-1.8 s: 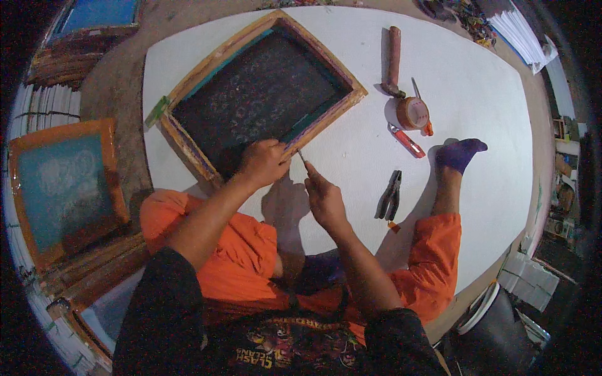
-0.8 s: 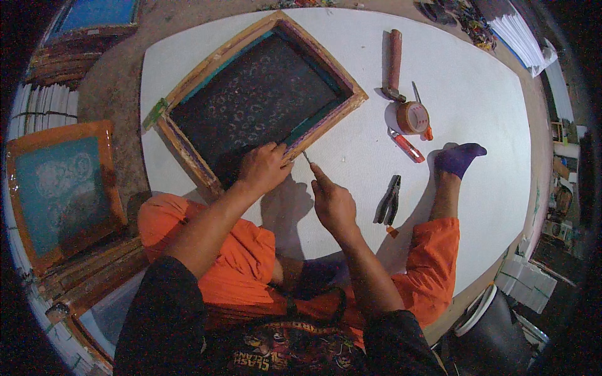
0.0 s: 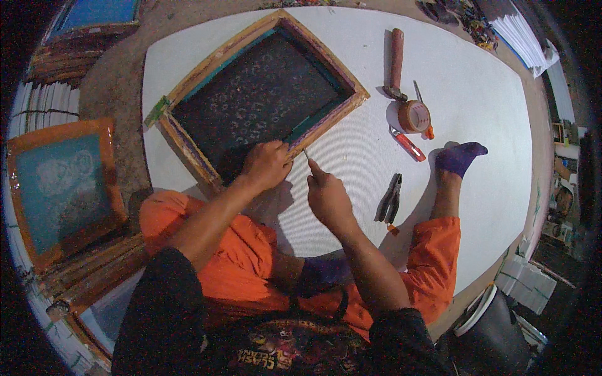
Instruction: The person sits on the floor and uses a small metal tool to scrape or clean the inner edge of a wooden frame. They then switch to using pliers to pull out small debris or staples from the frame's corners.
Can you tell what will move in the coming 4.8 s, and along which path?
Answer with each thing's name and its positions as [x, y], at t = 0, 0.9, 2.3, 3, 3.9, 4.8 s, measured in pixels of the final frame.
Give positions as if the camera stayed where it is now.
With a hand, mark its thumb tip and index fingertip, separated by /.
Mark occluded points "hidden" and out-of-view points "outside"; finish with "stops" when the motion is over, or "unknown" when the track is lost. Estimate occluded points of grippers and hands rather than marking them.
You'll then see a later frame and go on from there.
right hand: [310, 182]/[311, 157] [326, 174]/[326, 157] [308, 172]/[313, 156] [321, 165]/[319, 148] [318, 182]/[318, 161] [313, 183]/[317, 164]

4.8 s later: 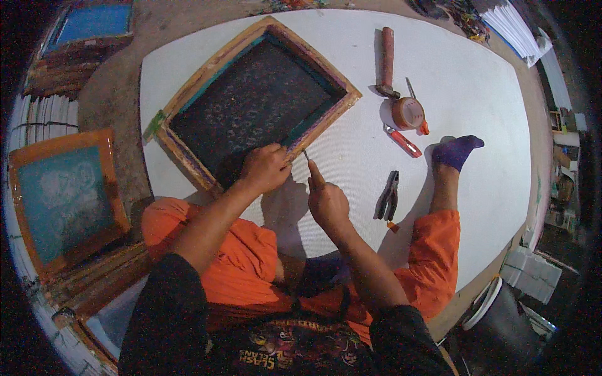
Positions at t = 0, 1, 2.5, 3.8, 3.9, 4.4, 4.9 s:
right hand: [311, 184]/[314, 165] [310, 176]/[311, 155] [316, 168]/[308, 158] [308, 184]/[310, 161] [304, 177]/[306, 157] [307, 182]/[308, 163] [317, 176]/[315, 161]

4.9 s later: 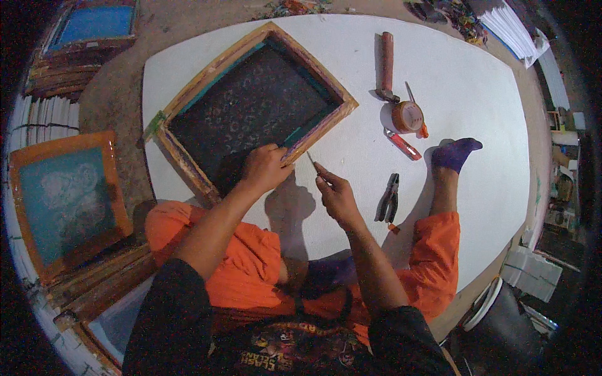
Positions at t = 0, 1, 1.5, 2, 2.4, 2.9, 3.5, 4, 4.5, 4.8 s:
small screwdriver: [317, 168] [313, 165] [317, 168] [313, 166] [313, 166] [319, 169] [317, 161] [311, 156] [314, 160] [321, 163]

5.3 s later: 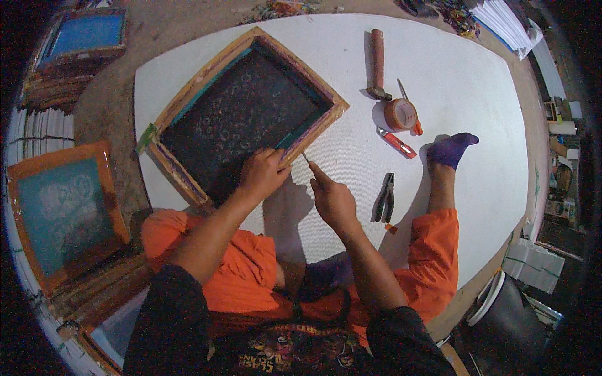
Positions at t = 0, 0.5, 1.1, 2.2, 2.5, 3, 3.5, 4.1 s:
right hand: [313, 183]/[313, 165] [311, 186]/[310, 164] [301, 181]/[304, 160] [312, 190]/[311, 171] [310, 183]/[310, 166] [310, 184]/[310, 166] [305, 185]/[307, 165] [305, 182]/[305, 168]

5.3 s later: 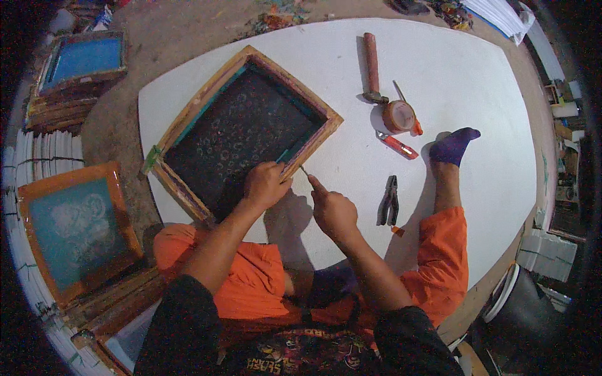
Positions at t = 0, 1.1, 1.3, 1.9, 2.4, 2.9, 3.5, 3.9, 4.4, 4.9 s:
left hand: [289, 180]/[282, 169] [288, 176]/[282, 166] [287, 177]/[282, 167] [292, 177]/[285, 157] stops
right hand: [316, 197]/[313, 177] [309, 192]/[309, 174] [315, 188]/[308, 177] [318, 192]/[317, 175] [315, 189]/[311, 168] [317, 200]/[314, 173] [316, 194]/[315, 174] [316, 193]/[315, 171] [312, 185]/[311, 171] [313, 192]/[313, 172]

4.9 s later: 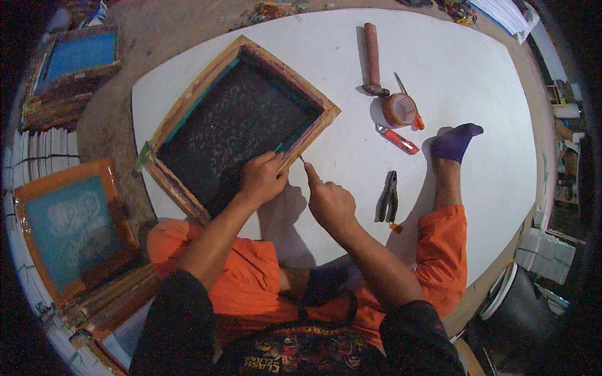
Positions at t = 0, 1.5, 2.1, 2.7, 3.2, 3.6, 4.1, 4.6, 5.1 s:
small screwdriver: [307, 166] [328, 190] [317, 160] [317, 158] [316, 159] [321, 165] [312, 170] [311, 169] [304, 163]
right hand: [310, 187]/[310, 166] [329, 204]/[332, 188] [326, 169]/[324, 160] [322, 163]/[323, 157] [327, 164]/[324, 156] [325, 187]/[323, 166] [314, 188]/[314, 170] [313, 187]/[314, 169] [306, 188]/[308, 164]

